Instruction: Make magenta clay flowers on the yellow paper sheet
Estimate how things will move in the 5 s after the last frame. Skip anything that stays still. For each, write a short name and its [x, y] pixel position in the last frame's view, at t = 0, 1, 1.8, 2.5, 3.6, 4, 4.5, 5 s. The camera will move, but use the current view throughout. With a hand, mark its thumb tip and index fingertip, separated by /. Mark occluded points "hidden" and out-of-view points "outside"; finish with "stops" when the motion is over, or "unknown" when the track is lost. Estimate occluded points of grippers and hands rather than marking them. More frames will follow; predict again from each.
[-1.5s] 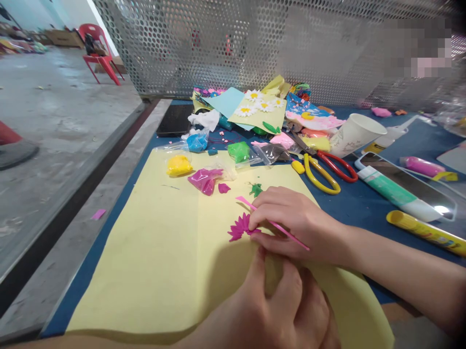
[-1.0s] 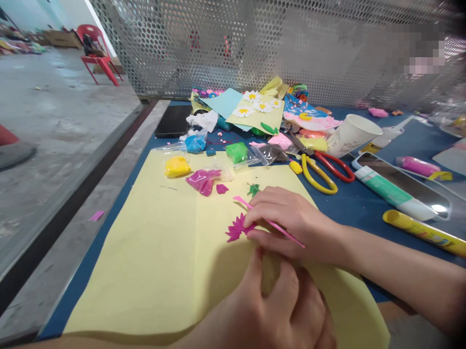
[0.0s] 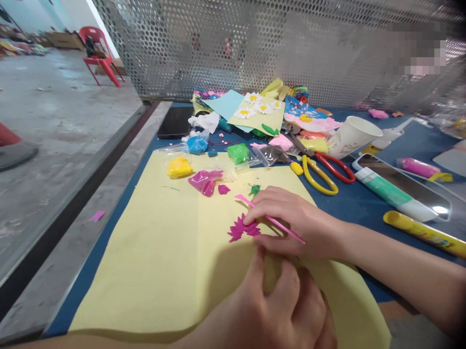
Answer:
pink plastic sculpting tool: [271, 219] [291, 188] [323, 182] [304, 179] [297, 225] [308, 206] [310, 203] [314, 217]
small magenta clay lump: [224, 189] hidden [248, 200] [216, 188] [248, 207] [231, 189] [221, 191] hidden
magenta clay petal: hidden hidden hidden hidden [259, 209] [268, 201] [269, 195] [259, 212]
left hand: [308, 303]/[315, 289] [303, 245]/[316, 239] [256, 204]/[256, 199] [223, 190]/[225, 184] [254, 210]/[258, 211] [239, 193]/[237, 201] [225, 190]/[234, 185] [269, 222]/[278, 204]
right hand: [253, 235]/[247, 231] [269, 192]/[259, 194] [290, 170]/[273, 174] [307, 161]/[268, 175] [260, 215]/[252, 215] [270, 202]/[263, 207] [277, 198]/[260, 197] [266, 219]/[259, 217]

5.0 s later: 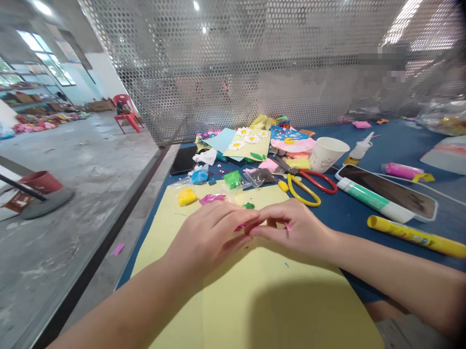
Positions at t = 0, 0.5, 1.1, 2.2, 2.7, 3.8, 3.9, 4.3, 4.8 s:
magenta clay petal: [244, 227] [250, 226] [249, 227] [251, 225] [252, 224] [251, 223] [253, 225] [257, 231] [258, 236]
left hand: [252, 233]/[255, 218] [248, 224]/[245, 229] [250, 229]/[249, 232] [248, 228]/[248, 230] [250, 228]/[258, 234] [259, 237]/[264, 233] [260, 241]/[267, 232] [261, 247]/[270, 245] [260, 253]/[267, 256]
right hand: [251, 232]/[246, 231] [253, 225]/[236, 203] [254, 231]/[247, 229] [256, 226]/[253, 227] [255, 227]/[248, 216] [255, 230]/[246, 221] [253, 235]/[245, 223] [252, 239]/[247, 232] [252, 246]/[247, 238]

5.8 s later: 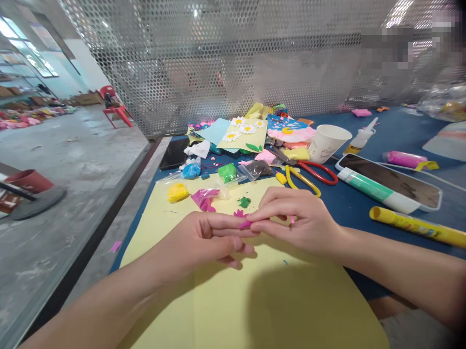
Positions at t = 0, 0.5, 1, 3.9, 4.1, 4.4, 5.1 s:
pink plastic sculpting tool: [293, 220] [292, 209] hidden hidden hidden hidden [272, 210]
plastic bag of magenta clay: [205, 199] [205, 199] [205, 199] [205, 199] [205, 199] [204, 194] [232, 215]
left hand: [253, 241]/[259, 235] [230, 210]/[235, 195] [233, 224]/[237, 222] [214, 196]/[222, 194] [199, 186]/[204, 180] [208, 197]/[205, 197] [231, 212]/[233, 218]
right hand: [254, 223]/[248, 226] [256, 212]/[248, 219] [249, 222]/[245, 224] unknown

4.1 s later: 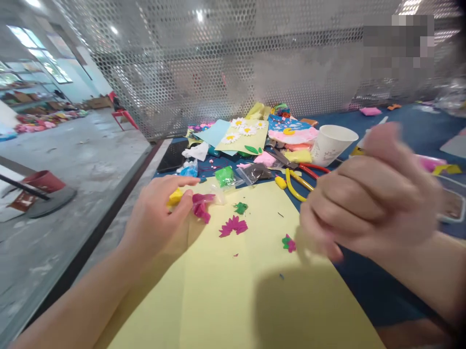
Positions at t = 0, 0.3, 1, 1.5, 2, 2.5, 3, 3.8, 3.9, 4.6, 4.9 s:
plastic bag of magenta clay: [203, 203] [200, 199] [225, 222] [225, 227] [218, 204] [217, 209] [214, 209] stops
small magenta clay lump: [206, 217] [206, 217] [206, 217] [206, 217] [206, 217] [206, 217] [206, 217] [206, 217] [206, 217] [230, 217] [231, 219]
left hand: [191, 193]/[197, 186] [202, 203]/[200, 202] [224, 221]/[225, 228] [221, 208]/[217, 221] [221, 206]/[226, 185] [223, 203]/[224, 207] [209, 197]/[216, 196] [207, 217]/[204, 219] [208, 220]/[203, 223] [226, 221]/[229, 215] [234, 229]/[235, 219]
right hand: [358, 146]/[336, 221] [262, 197]/[258, 209] [242, 216]/[232, 223] [250, 214]/[242, 218] [249, 204]/[240, 206] [242, 202]/[245, 208] [250, 195]/[246, 190] [253, 194]/[253, 197] [255, 192]/[253, 196] [243, 209]/[239, 211] [238, 222]/[230, 227]

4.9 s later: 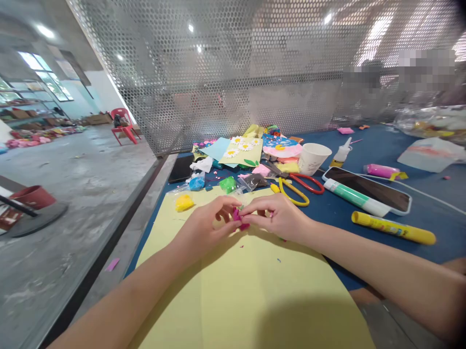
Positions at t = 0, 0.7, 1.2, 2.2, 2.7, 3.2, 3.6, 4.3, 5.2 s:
pink plastic sculpting tool: [268, 211] [272, 217] [274, 223] [278, 225] [276, 227] [279, 225] stops
small magenta clay lump: [237, 216] [241, 223] [243, 228] [243, 217] [242, 219] stops
left hand: [242, 220]/[242, 214] [218, 204]/[222, 200] [246, 229]/[251, 224] [235, 215]/[238, 209] [241, 221]/[245, 224] [242, 225]/[251, 224] [243, 223]/[245, 217] [241, 221]/[243, 220] [241, 222]/[243, 221]
right hand: [243, 217]/[238, 221] [251, 207]/[248, 208] [241, 227]/[243, 230] [250, 217]/[239, 215] [248, 220]/[237, 217] [247, 220]/[239, 219] [249, 218]/[243, 220] [250, 215]/[246, 218] [247, 222]/[243, 216]

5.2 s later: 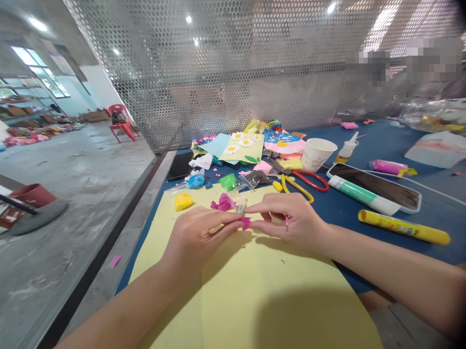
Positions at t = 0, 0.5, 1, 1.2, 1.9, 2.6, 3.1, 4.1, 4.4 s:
left hand: [244, 223]/[245, 221] [245, 225]/[247, 224] [247, 226]/[247, 226] [243, 225]/[246, 225] [246, 223]/[251, 226] [255, 234]/[262, 227] [254, 232]/[263, 233] [255, 228]/[260, 231] [256, 230]/[259, 231]
right hand: [250, 222]/[245, 216] [250, 222]/[247, 221] [251, 222]/[245, 222] [250, 225]/[242, 217] [250, 221]/[240, 216] [250, 221]/[242, 221] [247, 228]/[240, 222] [250, 225]/[245, 226] [250, 226]/[245, 228]

